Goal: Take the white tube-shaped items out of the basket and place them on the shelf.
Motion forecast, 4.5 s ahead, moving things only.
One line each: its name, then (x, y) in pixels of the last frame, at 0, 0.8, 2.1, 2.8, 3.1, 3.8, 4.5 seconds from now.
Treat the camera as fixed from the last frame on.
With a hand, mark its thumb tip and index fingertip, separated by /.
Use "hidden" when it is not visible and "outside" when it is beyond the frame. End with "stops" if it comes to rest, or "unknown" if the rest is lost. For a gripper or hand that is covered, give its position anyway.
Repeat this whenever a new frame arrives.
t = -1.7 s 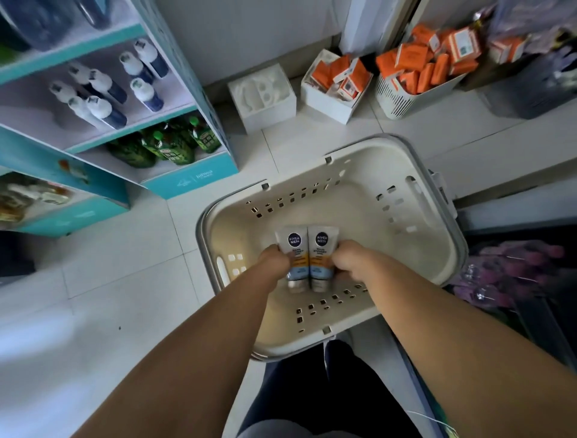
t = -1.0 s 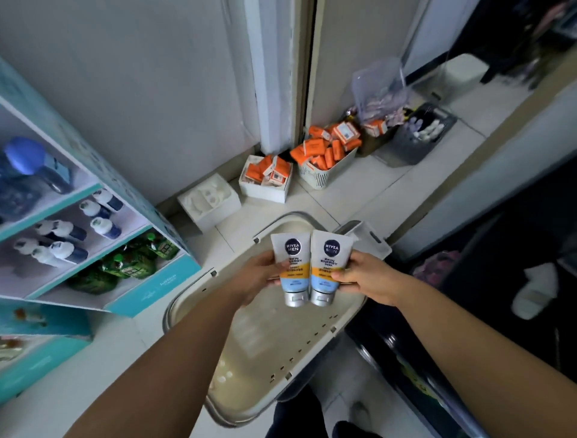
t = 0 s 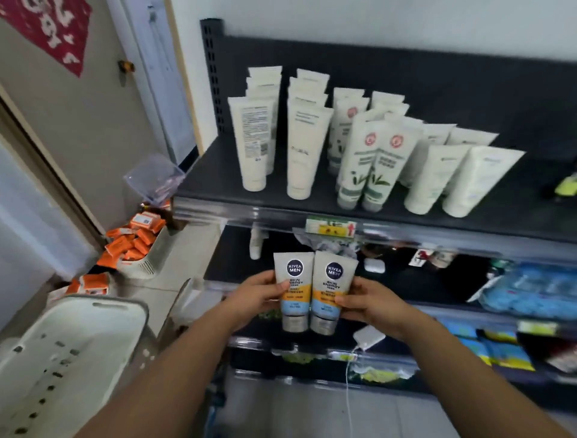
Nivea Men tube, white with orange and blue bands: (294, 290) (535, 315) outside outside outside outside hidden
Nivea Men tube, white with orange and blue bands: (330, 292) outside outside outside outside outside hidden
left hand: (288, 287)/(294, 280) (530, 311)/(534, 303) outside outside outside/(554, 186) (457, 279)/(451, 235) (306, 240)/(286, 181)
right hand: (335, 302)/(330, 287) outside outside outside outside (546, 267)/(537, 228) (375, 235)/(356, 184)

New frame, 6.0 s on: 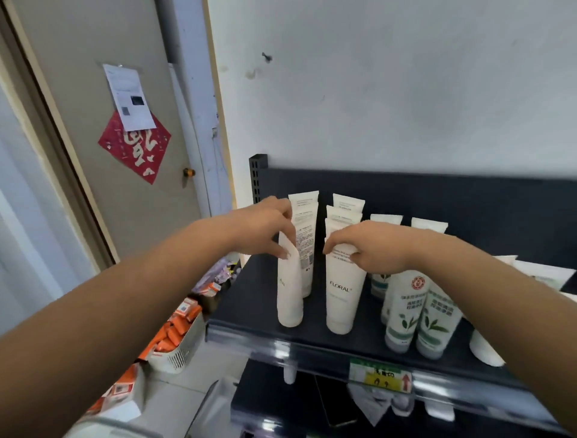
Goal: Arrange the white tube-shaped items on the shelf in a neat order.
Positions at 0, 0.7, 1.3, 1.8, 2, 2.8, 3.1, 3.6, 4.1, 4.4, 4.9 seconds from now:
white FLORAL cleanser tube: (289, 280) (304, 284) (293, 294) stops
white FLORAL cleanser tube: (343, 285) (348, 295) (348, 303) stops
white FLORAL cleanser tube: (340, 227) (340, 227) (340, 227) (340, 227) (340, 227) (344, 246) (342, 244) (344, 248) stops
left hand: (289, 254)/(297, 245) (307, 256)/(302, 262) (295, 265)/(295, 272) (295, 269)/(299, 272) (295, 272)/(297, 272) (288, 224)/(317, 210) (296, 228)/(312, 224) (304, 234)/(297, 235) (299, 245)/(297, 247) stops
right hand: (358, 254)/(320, 250) (351, 271)/(355, 269) (348, 280)/(346, 272) (345, 277)/(340, 272) (347, 276)/(344, 273) (379, 227)/(336, 228) (358, 235)/(339, 234) (335, 240)/(336, 241) (338, 249)/(337, 252) stops

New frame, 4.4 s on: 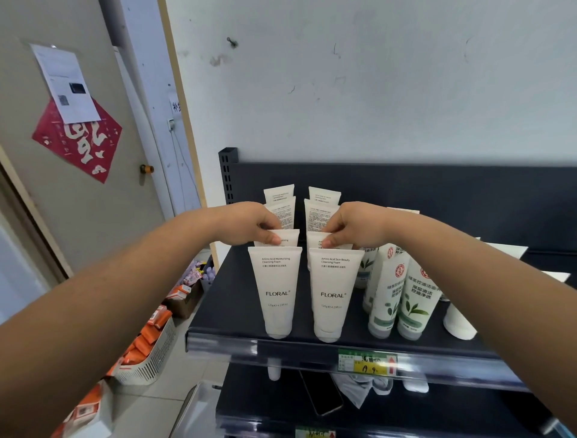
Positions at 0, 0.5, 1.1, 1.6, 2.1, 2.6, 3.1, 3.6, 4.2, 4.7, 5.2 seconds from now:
white FLORAL cleanser tube: (318, 217) (318, 217) (318, 217) (319, 219) (317, 223) (319, 225) (325, 225) stops
white FLORAL cleanser tube: (279, 192) (279, 192) (279, 192) (279, 192) (279, 192) (279, 192) (279, 192) (279, 192) (279, 202) (282, 206) (281, 209)
white FLORAL cleanser tube: (325, 195) (325, 195) (325, 195) (325, 195) (325, 195) (325, 195) (325, 195) (325, 195) (321, 205) (322, 208) (324, 211)
left hand: (282, 242)/(277, 245) (283, 242)/(280, 243) (278, 205)/(286, 207) (257, 208)/(286, 207) (281, 214)/(283, 207) (285, 221)/(284, 222) (283, 227)/(283, 230) (288, 220)/(277, 228) (277, 194)/(283, 176) (275, 198)/(289, 194) (273, 207)/(290, 205)
right hand: (321, 242)/(318, 248) (319, 243)/(315, 247) (319, 209)/(317, 212) (337, 211)/(316, 209) (317, 217)/(315, 211) (319, 222)/(312, 223) (324, 227)/(319, 232) (322, 225)/(323, 229) (332, 198)/(324, 185) (332, 194)/(323, 197) (334, 201)/(321, 207)

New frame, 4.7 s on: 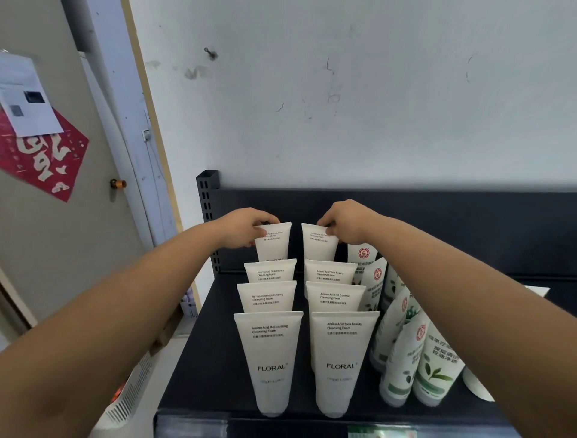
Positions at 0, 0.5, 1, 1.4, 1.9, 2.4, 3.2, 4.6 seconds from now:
white FLORAL cleanser tube: (273, 243) (272, 250) (274, 253) (274, 253) (275, 252) (282, 256) (296, 263) (296, 263)
green tea cleanser tube with red logo: (405, 358) (405, 358) (405, 358) (405, 358) (405, 358) (405, 358) (407, 359) (406, 373)
green tea cleanser tube with red logo: (438, 364) (438, 364) (438, 364) (438, 364) (438, 364) (438, 364) (452, 365) (464, 376)
left hand: (263, 231)/(279, 226) (262, 245)/(282, 241) (263, 252)/(285, 251) (262, 252)/(284, 250) (259, 249)/(282, 245) (342, 241)/(344, 220) (424, 327)/(424, 301) (426, 344)/(419, 337)
right hand: (330, 227)/(318, 228) (333, 237)/(318, 242) (333, 241)/(318, 245) (334, 243)/(317, 246) (340, 238)/(318, 232) (422, 251)/(406, 240) (461, 325)/(441, 306) (476, 341)/(442, 324)

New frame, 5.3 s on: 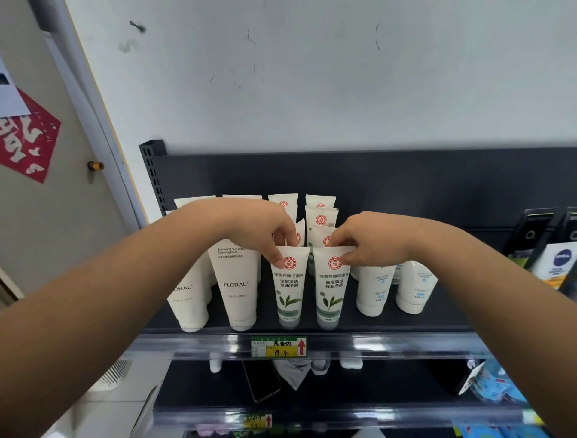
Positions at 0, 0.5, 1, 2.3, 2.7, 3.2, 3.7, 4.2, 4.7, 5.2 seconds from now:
green tea cleanser tube with red logo: (321, 218) (321, 218) (321, 218) (321, 218) (321, 218) (321, 218) (321, 218) (321, 218) (320, 220) (330, 225)
left hand: (288, 266)/(295, 252) (297, 261)/(293, 255) (293, 259)/(285, 253) (291, 233)/(301, 226) (288, 234)/(300, 228) (284, 235)/(297, 230) (285, 235)/(297, 228) (285, 193)/(286, 189) (287, 215)/(295, 203) (287, 222)/(298, 213)
right hand: (336, 258)/(325, 254) (334, 256)/(350, 260) (333, 253)/(335, 255) (330, 239)/(334, 241) (335, 241)/(332, 244) (331, 242)/(328, 241) (332, 241)/(330, 243) (328, 204)/(336, 211) (325, 211)/(318, 203) (338, 217)/(331, 218)

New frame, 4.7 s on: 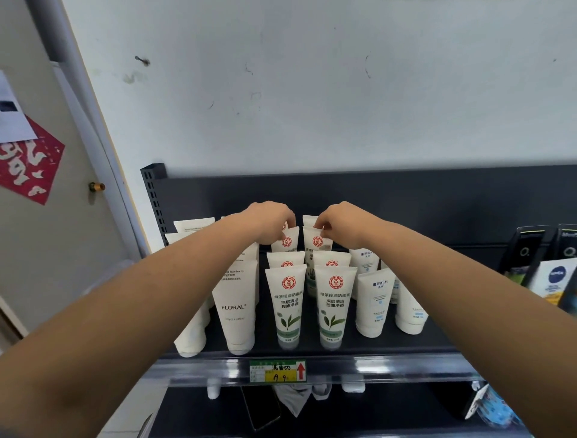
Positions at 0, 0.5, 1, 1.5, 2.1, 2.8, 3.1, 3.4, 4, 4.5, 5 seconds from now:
green tea cleanser tube with red logo: (317, 240) (327, 245) stops
green tea cleanser tube with red logo: (310, 221) (310, 221) (310, 221) (310, 221) (316, 226) (321, 231) (323, 233) (323, 235) (323, 235) (324, 234) hidden
left hand: (285, 236)/(292, 224) (284, 242)/(295, 233) (285, 246)/(298, 241) (287, 247)/(296, 239) (282, 218)/(287, 202) (284, 221)/(297, 218) (283, 226)/(297, 225) (281, 228)/(296, 228) (283, 226)/(292, 227) (281, 211)/(298, 212) (366, 228)/(372, 223)
right hand: (322, 232)/(315, 224) (334, 237)/(327, 238) (334, 242)/(326, 240) (335, 244)/(327, 240) (321, 219)/(317, 208) (332, 225)/(319, 224) (334, 230)/(322, 229) (334, 232)/(322, 231) (331, 235)/(322, 231) (353, 222)/(340, 218) (409, 241)/(398, 236)

